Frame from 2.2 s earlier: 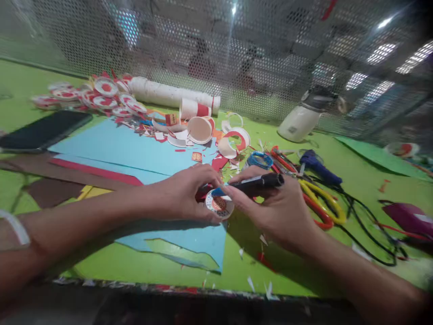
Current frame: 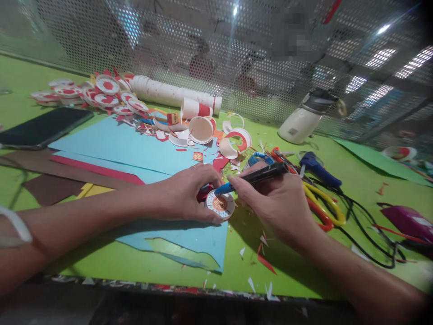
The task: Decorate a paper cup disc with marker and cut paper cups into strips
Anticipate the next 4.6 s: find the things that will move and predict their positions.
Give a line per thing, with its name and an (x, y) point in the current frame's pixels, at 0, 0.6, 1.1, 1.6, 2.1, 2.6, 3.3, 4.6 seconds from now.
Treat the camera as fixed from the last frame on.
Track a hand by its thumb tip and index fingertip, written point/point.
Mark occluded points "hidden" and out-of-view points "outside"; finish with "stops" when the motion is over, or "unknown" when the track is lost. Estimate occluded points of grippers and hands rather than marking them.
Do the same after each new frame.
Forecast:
black marker with blue tip: (251, 179) (251, 179) (271, 171) (259, 178) (253, 180) (252, 183) (260, 180) (254, 181)
right hand: (231, 178)/(239, 191) (230, 177)/(242, 192) (245, 164)/(254, 184) (238, 175)/(239, 181) (231, 177)/(235, 186) (227, 184)/(230, 188) (235, 178)/(239, 183) (229, 184)/(234, 187)

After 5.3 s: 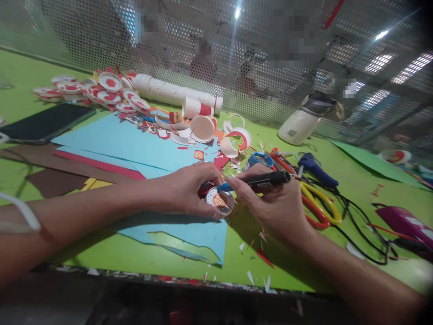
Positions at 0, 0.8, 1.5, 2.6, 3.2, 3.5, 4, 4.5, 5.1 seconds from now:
black marker with blue tip: (254, 182) (258, 177) (255, 178) (263, 174) (260, 176) (255, 178) (253, 179) (251, 182) (257, 178)
right hand: (229, 180)/(236, 191) (235, 173)/(242, 183) (231, 176)/(239, 185) (239, 167)/(246, 180) (234, 172)/(240, 177) (230, 176)/(237, 183) (228, 177)/(235, 186) (225, 181)/(236, 193) (234, 174)/(241, 186)

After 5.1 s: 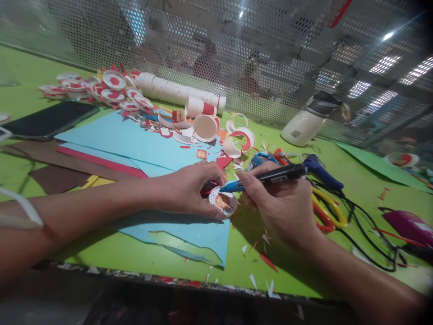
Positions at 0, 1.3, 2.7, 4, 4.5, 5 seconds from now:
black marker with blue tip: (262, 179) (256, 182) (257, 186) (273, 166) (270, 166) (270, 169)
left hand: (224, 216)/(224, 192) (225, 215)/(227, 194) (224, 215)/(223, 197) (223, 215)/(220, 192) (231, 224)/(224, 191) (222, 221)/(231, 196)
right hand: (239, 174)/(245, 186) (232, 180)/(239, 187) (231, 186)/(234, 193) (255, 170)/(253, 170) (250, 170)/(252, 176) (248, 170)/(252, 177)

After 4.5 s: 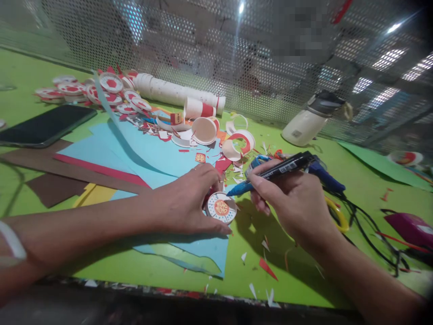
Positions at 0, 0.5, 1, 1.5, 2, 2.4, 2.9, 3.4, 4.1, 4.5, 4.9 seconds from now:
black marker with blue tip: (269, 174) (269, 177) (258, 184) (256, 185) (254, 185) (253, 191) (302, 171) (329, 131) (280, 153) (286, 154) (368, 126)
left hand: (230, 232)/(223, 197) (221, 229)/(231, 202) (222, 230)/(225, 201) (223, 227)/(226, 201) (224, 227)/(226, 200) (222, 228)/(224, 201) (222, 228)/(223, 201) (220, 223)/(223, 199) (222, 225)/(231, 200) stops
right hand: (249, 178)/(251, 184) (247, 178)/(250, 185) (235, 188)/(237, 188) (232, 189)/(235, 188) (229, 188)/(232, 191) (229, 193)/(235, 198) (268, 166)/(272, 171) (316, 127)/(302, 130) (265, 156)/(272, 168) (269, 154)/(275, 165) (353, 112)/(339, 139)

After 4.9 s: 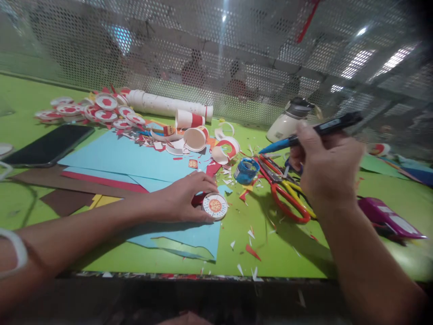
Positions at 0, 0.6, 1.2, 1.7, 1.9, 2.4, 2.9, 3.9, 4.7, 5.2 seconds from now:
black marker with blue tip: (310, 133) (240, 179) (236, 182) (237, 183) (236, 184) (235, 184) (234, 188) (237, 183) stops
left hand: (214, 220)/(220, 199) (213, 217)/(215, 198) (213, 218)/(214, 198) (214, 218)/(212, 199) (213, 218)/(212, 199) (213, 219)/(212, 199) (213, 218)/(211, 201) (215, 220)/(213, 198) stops
right hand: (299, 124)/(295, 143) (224, 179)/(230, 186) (220, 182)/(223, 186) (219, 185)/(222, 186) (219, 187)/(222, 186) (218, 187)/(221, 186) (216, 191)/(221, 194) (219, 184)/(225, 189) (217, 187)/(225, 191) (219, 183)/(228, 192)

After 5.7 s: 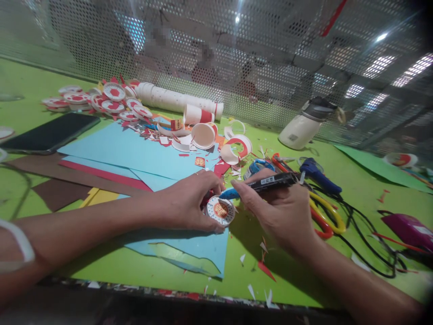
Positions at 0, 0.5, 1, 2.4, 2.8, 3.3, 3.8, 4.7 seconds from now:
black marker with blue tip: (258, 185) (253, 187) (252, 195) (253, 182) (250, 183) (247, 183) (248, 185) (260, 185)
right hand: (234, 183)/(245, 198) (231, 187)/(240, 199) (226, 194)/(240, 205) (235, 188)/(236, 198) (232, 189)/(231, 196) (226, 193)/(230, 202) (228, 190)/(231, 202) (237, 187)/(237, 191)

